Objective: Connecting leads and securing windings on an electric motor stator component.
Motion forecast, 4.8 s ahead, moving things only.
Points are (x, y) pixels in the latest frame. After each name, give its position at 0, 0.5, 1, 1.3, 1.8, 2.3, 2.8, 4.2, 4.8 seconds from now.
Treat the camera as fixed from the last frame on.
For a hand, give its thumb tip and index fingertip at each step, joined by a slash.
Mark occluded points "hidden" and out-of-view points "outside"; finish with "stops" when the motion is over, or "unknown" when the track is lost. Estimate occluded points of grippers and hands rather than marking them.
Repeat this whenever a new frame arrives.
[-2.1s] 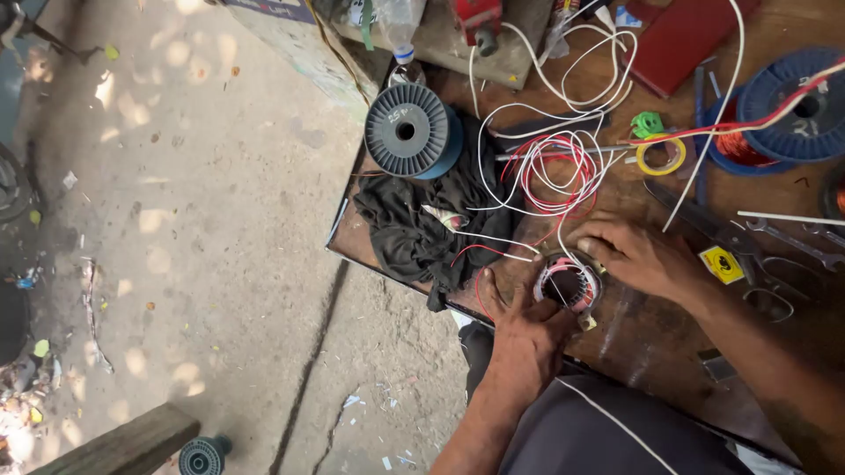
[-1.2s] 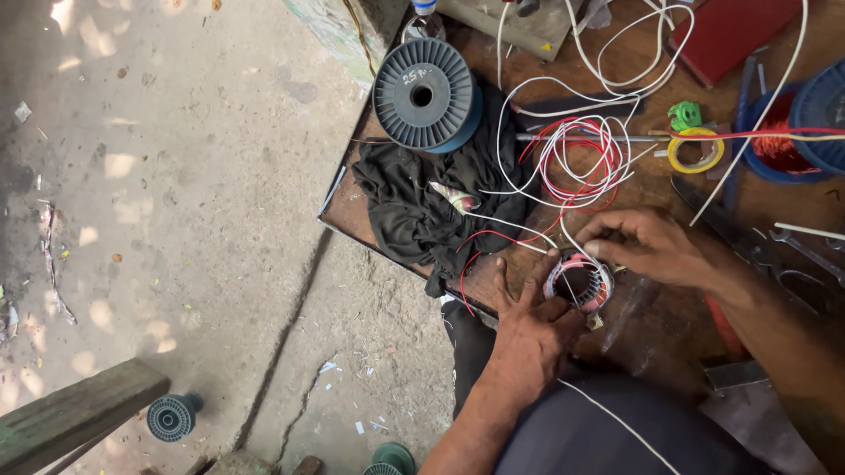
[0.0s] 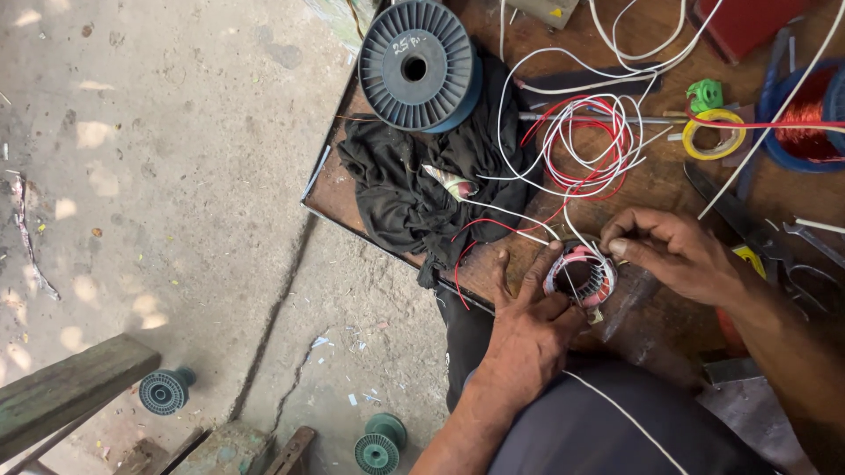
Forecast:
short white insulating sleeve: hidden hidden hidden hidden hidden hidden (671, 213) (671, 201) (654, 203)
white binding string: (627, 416) (628, 418) (626, 425) (625, 426) (663, 417) (663, 402) (651, 408) (646, 426) (648, 422)
right hand: (614, 250)/(606, 247) (628, 259)/(622, 253) (625, 241)/(620, 234) (642, 233)/(630, 220) (617, 255)/(612, 246) (649, 150)/(652, 132) (649, 232)/(646, 220) (641, 219)/(637, 205) (629, 222)/(625, 210)

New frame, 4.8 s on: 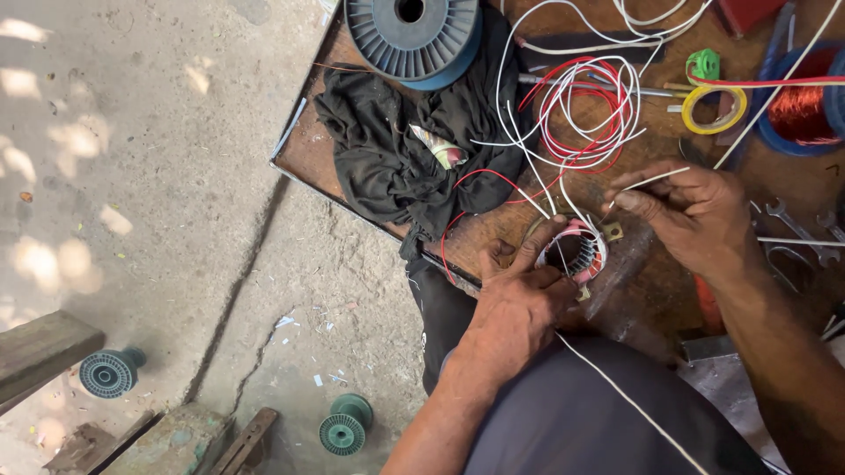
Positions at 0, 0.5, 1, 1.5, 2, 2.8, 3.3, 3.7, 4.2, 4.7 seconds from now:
short white insulating sleeve: (650, 181) (650, 178) (648, 180) (646, 183) (649, 179) (653, 177) (647, 183) (647, 184) (662, 179) (626, 193)
left hand: (555, 310)/(574, 293) (554, 305)/(574, 288) (555, 304)/(569, 291) (558, 306)/(572, 289) (556, 305)/(571, 288) (559, 307)/(570, 289) (553, 307)/(574, 285) (558, 306)/(575, 283) (557, 301)/(571, 287) (596, 233)/(579, 240)
right hand: (622, 200)/(619, 187) (626, 199)/(622, 184) (621, 201)/(619, 186) (620, 203)/(615, 190) (625, 200)/(622, 185) (626, 199)/(625, 182) (621, 203)/(617, 189) (620, 206)/(616, 190) (635, 197)/(633, 183) (608, 224)/(603, 212)

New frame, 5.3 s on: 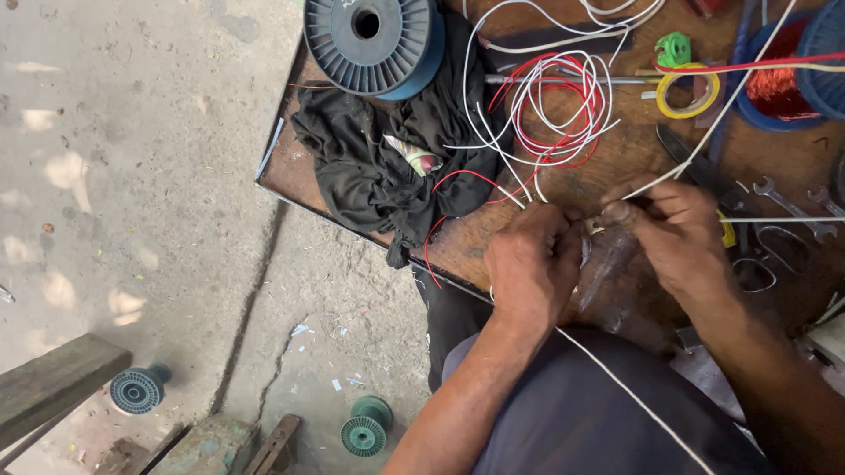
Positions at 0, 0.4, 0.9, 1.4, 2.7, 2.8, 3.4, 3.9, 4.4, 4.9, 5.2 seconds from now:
short white insulating sleeve: (652, 183) (629, 182) (622, 189) (653, 190) (645, 198) (642, 198) (653, 194) (647, 199) (644, 201) (651, 196) (646, 201)
white binding string: (636, 398) (635, 398) (630, 395) (626, 393) (620, 392) stops
right hand: (614, 210)/(612, 197) (606, 225)/(604, 196) (599, 223)/(594, 216) (619, 212)/(626, 191) (613, 218)/(622, 197) (610, 217)/(619, 198) (617, 211)/(626, 199) (612, 218)/(620, 204) (609, 219)/(617, 207) (615, 212)/(626, 202) (612, 218)/(621, 200)

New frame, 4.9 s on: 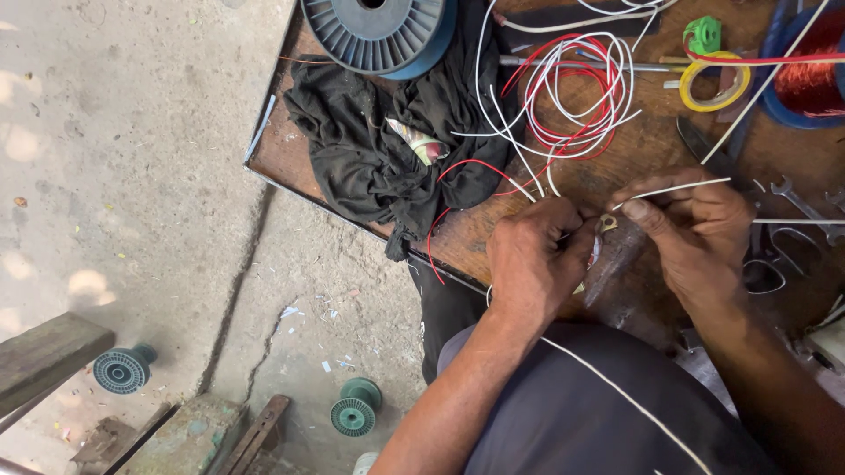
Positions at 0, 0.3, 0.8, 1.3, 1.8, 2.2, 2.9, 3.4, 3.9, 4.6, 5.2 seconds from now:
round motor stator with windings: (580, 247) (580, 247) (581, 247) (581, 247) (580, 251) (567, 248) (575, 250) (581, 251) (595, 257) (583, 257) (581, 258)
short white insulating sleeve: (672, 189) (666, 193) (680, 187) (667, 194) (656, 207) (648, 206) (636, 213) (632, 210) (645, 206) (635, 203) (640, 200)
large metal scissors: (750, 202) (750, 202) (750, 202) (750, 202) (750, 202) (750, 202) (750, 202) (750, 202) (745, 214) (701, 303) (643, 254)
white binding string: (631, 400) (633, 400) (636, 395) (636, 395) (628, 403) (622, 383) (631, 385) (659, 399) (669, 419) (639, 430) (632, 439)
left hand: (596, 225)/(579, 230) (592, 226)/(576, 235) (593, 227)/(575, 235) (598, 225)/(576, 236) (590, 229)/(572, 232) (543, 222)/(535, 237) (575, 234)/(561, 236) (593, 228)/(576, 230) (595, 230)/(581, 237) (586, 231)/(573, 230) (591, 231)/(568, 235)
right hand: (632, 205)/(644, 194) (628, 211)/(638, 191) (640, 201)/(652, 193) (627, 212)/(636, 198) (621, 218)/(626, 201) (615, 220)/(620, 204) (601, 228)/(607, 213) (610, 225)/(604, 212) (754, 271)/(799, 236) (690, 385)/(687, 345) (615, 320)/(638, 290)

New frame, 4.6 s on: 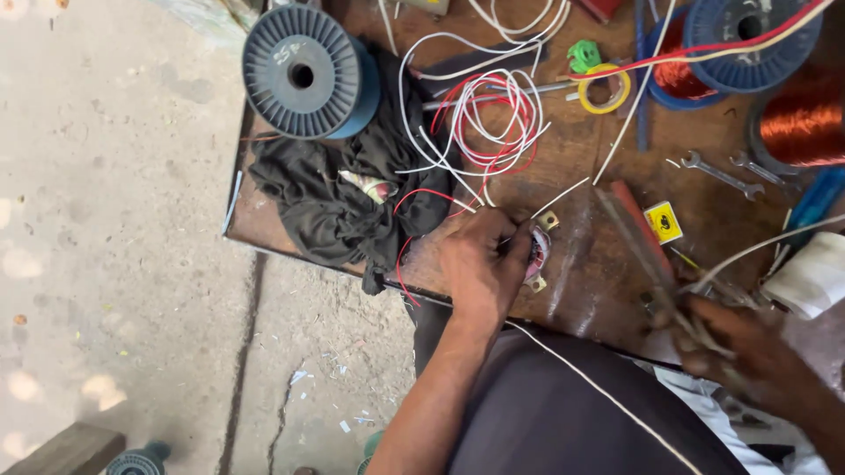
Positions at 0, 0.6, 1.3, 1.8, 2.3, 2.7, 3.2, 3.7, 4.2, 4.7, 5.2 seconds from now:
short white insulating sleeve: (560, 197) (561, 193) (558, 191) (559, 191) (557, 187) (557, 189) (564, 196) (553, 185) (547, 182) (543, 207) (543, 214)
large metal scissors: (657, 277) (592, 243) (587, 241) (582, 245) (583, 235) (581, 237) (582, 240) (574, 234) (573, 230) (641, 235) (728, 200)
right hand: (670, 357)/(662, 320) (585, 309)/(600, 277) (583, 297)/(593, 276) (575, 297)/(589, 273) (575, 287)/(593, 271) (575, 285)/(597, 272) (577, 286)/(599, 280) (566, 280)/(584, 265) (564, 279)/(589, 265) (622, 282)/(632, 274) (694, 274)/(713, 214)

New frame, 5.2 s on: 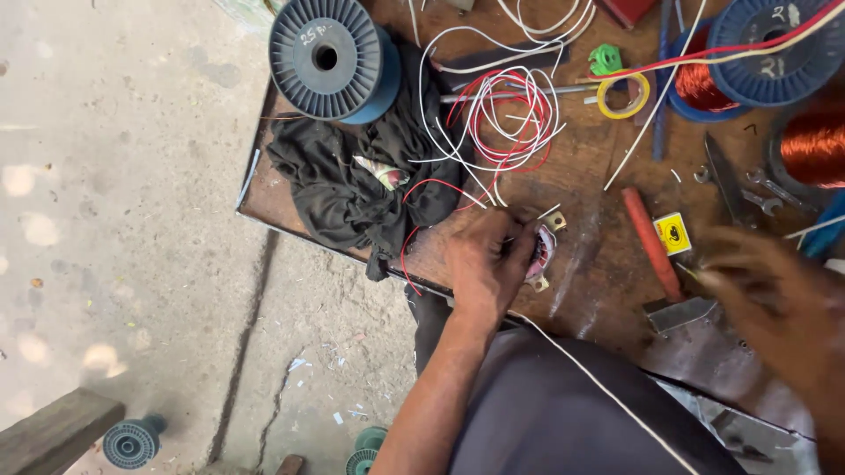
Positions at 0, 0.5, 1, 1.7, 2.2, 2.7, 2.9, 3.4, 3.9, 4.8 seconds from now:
round motor stator with windings: (533, 249) (524, 252) (516, 244) (517, 242) (515, 246) (516, 248) (515, 246) (503, 247) stops
short white insulating sleeve: (548, 212) (536, 212) (518, 210) hidden hidden hidden hidden hidden hidden hidden
white binding string: (610, 392) (593, 391) (589, 384) (591, 376) (589, 379) (609, 364) (600, 370) (561, 335) (581, 371) (545, 217)
left hand: (535, 228)/(514, 242) (525, 231)/(502, 244) (518, 258)/(500, 262) (519, 254)/(504, 259) (518, 252)/(505, 255) (517, 252)/(499, 262) (518, 251)/(497, 261) (500, 259)/(478, 271) stops
right hand: (697, 289)/(721, 230) (540, 222)/(538, 209) (529, 213)/(527, 199) (532, 220)/(515, 206) (530, 230)/(520, 211) (525, 234)/(518, 196) (531, 231)/(509, 205) (570, 257)/(552, 218) unknown

